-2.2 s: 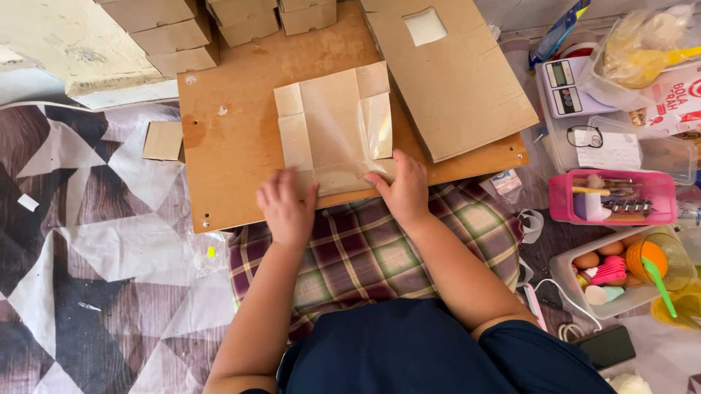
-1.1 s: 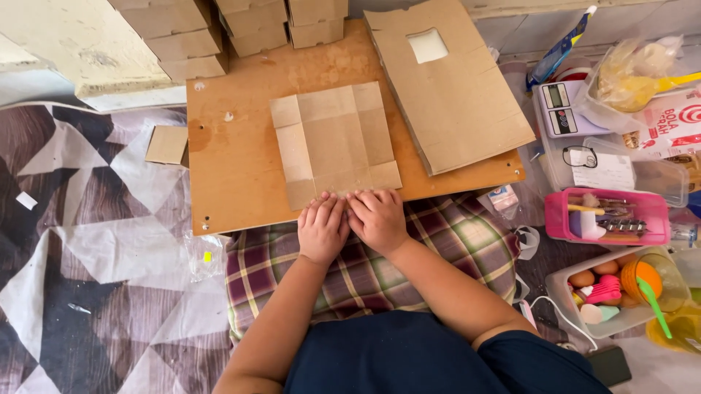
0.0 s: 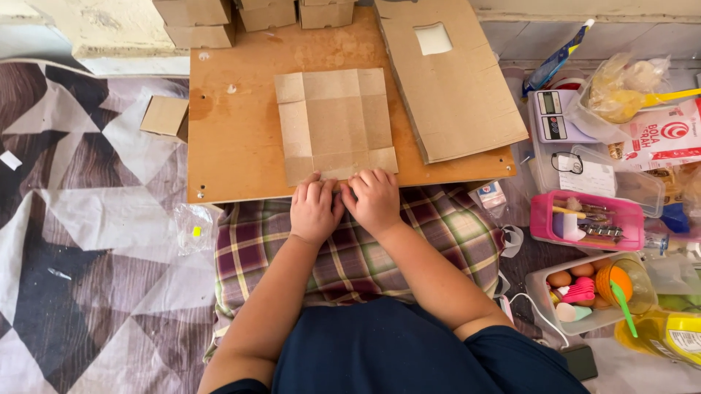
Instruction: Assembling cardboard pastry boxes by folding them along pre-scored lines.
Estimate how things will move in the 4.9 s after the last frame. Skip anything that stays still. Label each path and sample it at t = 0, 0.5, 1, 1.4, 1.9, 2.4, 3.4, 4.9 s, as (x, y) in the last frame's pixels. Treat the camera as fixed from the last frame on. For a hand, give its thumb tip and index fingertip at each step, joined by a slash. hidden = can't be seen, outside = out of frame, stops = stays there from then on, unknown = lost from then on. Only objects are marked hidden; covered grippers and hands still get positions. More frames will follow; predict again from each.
brown cardboard pastry box blank with window: (335, 126) (336, 128) (334, 127) (335, 128) (335, 127) (335, 126) (334, 127) (307, 162)
left hand: (339, 193)/(335, 180) (328, 196)/(334, 181) (325, 197)/(330, 182) (322, 195)/(327, 182) (328, 190)/(340, 180) (329, 191)/(338, 181) (322, 200)/(324, 180) (318, 205)/(311, 190)
right hand: (343, 185)/(350, 183) (350, 184)/(357, 178) (354, 187)/(361, 180) (358, 185)/(369, 185) (354, 196)/(349, 185) (354, 184)/(361, 187) (365, 179)/(365, 181) (322, 229)/(316, 208)

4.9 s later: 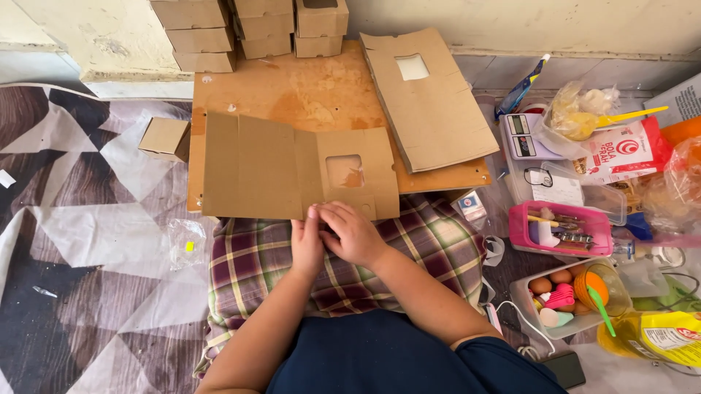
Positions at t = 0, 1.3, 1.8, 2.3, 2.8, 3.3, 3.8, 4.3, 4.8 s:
brown cardboard pastry box blank with window: (301, 171) (321, 195) (339, 190) (343, 198) (336, 199) (334, 199) (336, 201) (336, 204) (330, 197)
left hand: (311, 213)/(305, 199) (293, 207)/(298, 205) (343, 221)/(338, 212) (337, 222)/(342, 222) (341, 228)/(341, 228) (327, 223)/(317, 231) (320, 221)/(311, 226) (339, 223)/(336, 223) (323, 215)/(317, 221)
right hand: (316, 230)/(311, 211) (346, 224)/(348, 197) (350, 207)/(361, 211) (352, 211)/(354, 222) (361, 210)/(351, 221) (365, 204)/(366, 212) (366, 205)/(371, 212) (350, 214)/(355, 221) (365, 201)/(370, 192)

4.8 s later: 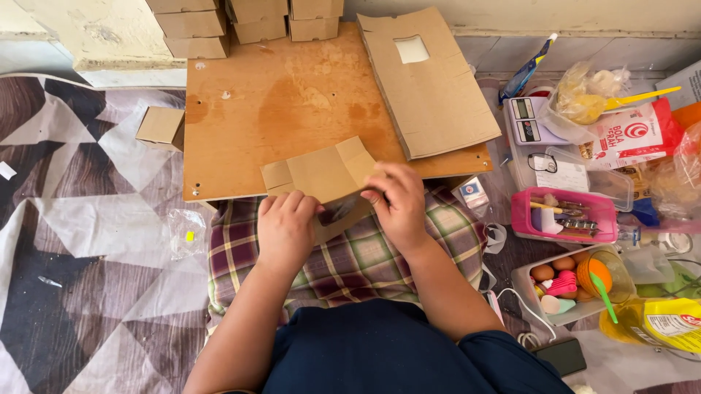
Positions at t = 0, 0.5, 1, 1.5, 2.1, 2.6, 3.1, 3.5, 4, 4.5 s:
brown cardboard pastry box blank with window: (326, 186) (332, 163) (333, 162) (315, 157) (328, 137) (329, 126) (325, 124) stops
left hand: (320, 205)/(314, 211) (303, 182)/(303, 185) (306, 176)/(303, 175) (327, 184)/(313, 163) (326, 168)/(324, 149) (302, 156)/(301, 146) (303, 171)/(282, 164) (295, 162)/(286, 155) (311, 159)/(278, 145) (314, 140)/(314, 151)
right hand: (362, 190)/(367, 181) (369, 185)/(390, 157) (375, 184)/(400, 158) (391, 180)/(416, 165) (401, 199)/(393, 174) (350, 206)/(353, 179) (323, 170)/(319, 154) (319, 165)/(310, 149) (320, 164)/(311, 150) (318, 167)/(315, 158)

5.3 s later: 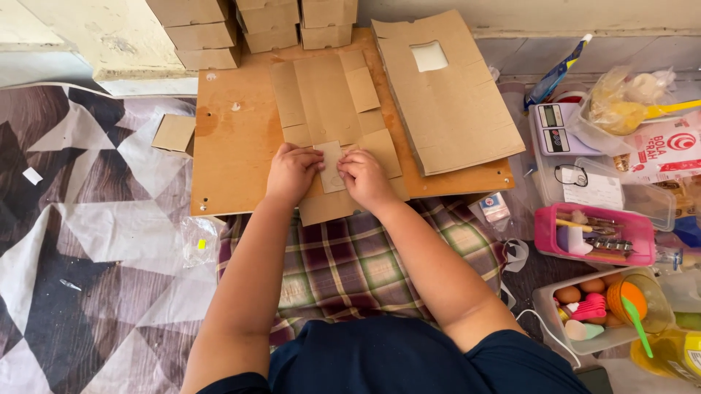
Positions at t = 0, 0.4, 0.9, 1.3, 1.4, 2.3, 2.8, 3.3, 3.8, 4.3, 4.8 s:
left hand: (324, 165)/(323, 161) (320, 150)/(317, 147) (322, 185)/(317, 147) (324, 191)/(316, 147) (323, 185)/(316, 148) (319, 146)/(312, 146) (325, 188)/(317, 147) (355, 177)/(357, 158) (351, 175)/(361, 158) (353, 174)/(360, 159) (333, 168)/(335, 148)
right hand: (338, 171)/(337, 168) (339, 172)/(337, 167) (337, 171)/(336, 167) (338, 171)/(335, 167) (337, 171)/(336, 167) (337, 171)/(336, 168) (336, 174)/(335, 170) (362, 160)/(353, 152) (387, 157)/(397, 127) (379, 152)/(372, 140) (357, 163)/(349, 159)

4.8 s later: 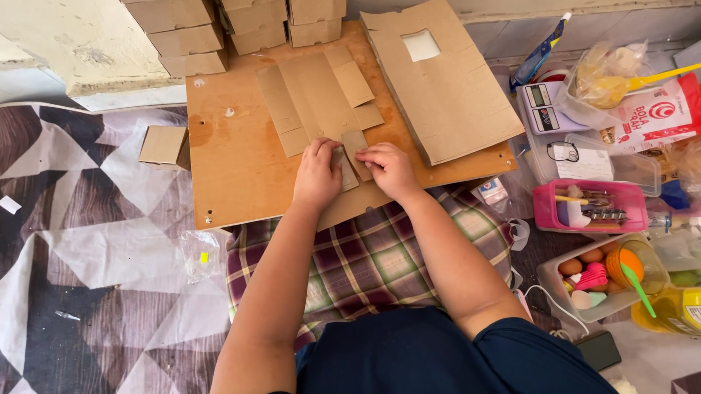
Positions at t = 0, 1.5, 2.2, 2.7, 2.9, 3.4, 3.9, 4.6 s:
left hand: (339, 167)/(339, 147) (361, 174)/(350, 146) (362, 172)/(348, 147) (362, 173)/(350, 148) (362, 171)/(356, 152) (361, 170)/(357, 151) (360, 172)/(358, 153) (330, 179)/(343, 178)
right hand: (364, 160)/(356, 157) (365, 132)/(361, 127) (358, 144)/(353, 141) (364, 134)/(357, 130) (365, 141)/(358, 139) (381, 159)/(383, 158) (373, 166)/(375, 162) (388, 163)/(382, 147)

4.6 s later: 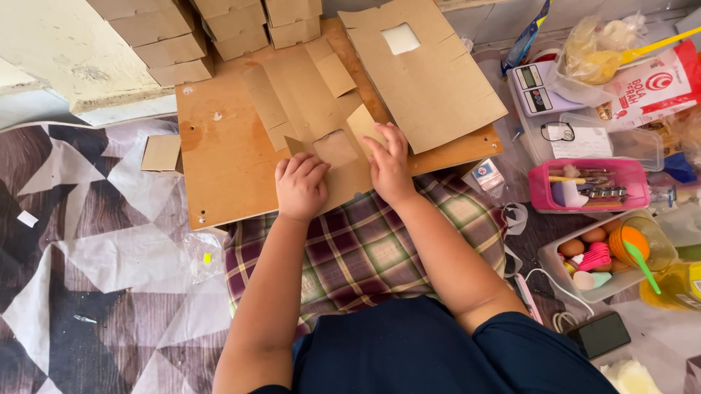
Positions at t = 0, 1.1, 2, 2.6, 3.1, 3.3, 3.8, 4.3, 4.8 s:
brown cardboard pastry box blank with window: (318, 125) (318, 114) (317, 109) (318, 113) stops
left hand: (316, 172)/(329, 170) (332, 187)/(321, 181) (331, 181)/(334, 176) (353, 181)/(345, 173) (327, 183)/(323, 189) (317, 175)/(315, 189) (345, 181)/(313, 161) (338, 181)/(315, 162) (329, 188)/(311, 162)
right hand: (373, 153)/(365, 138) (360, 173)/(358, 167) (351, 165)/(360, 159) (351, 179)/(361, 155) (367, 166)/(363, 159) (355, 169)/(361, 158) (342, 178)/(350, 148) (354, 172)/(358, 163) (361, 166)/(361, 161)

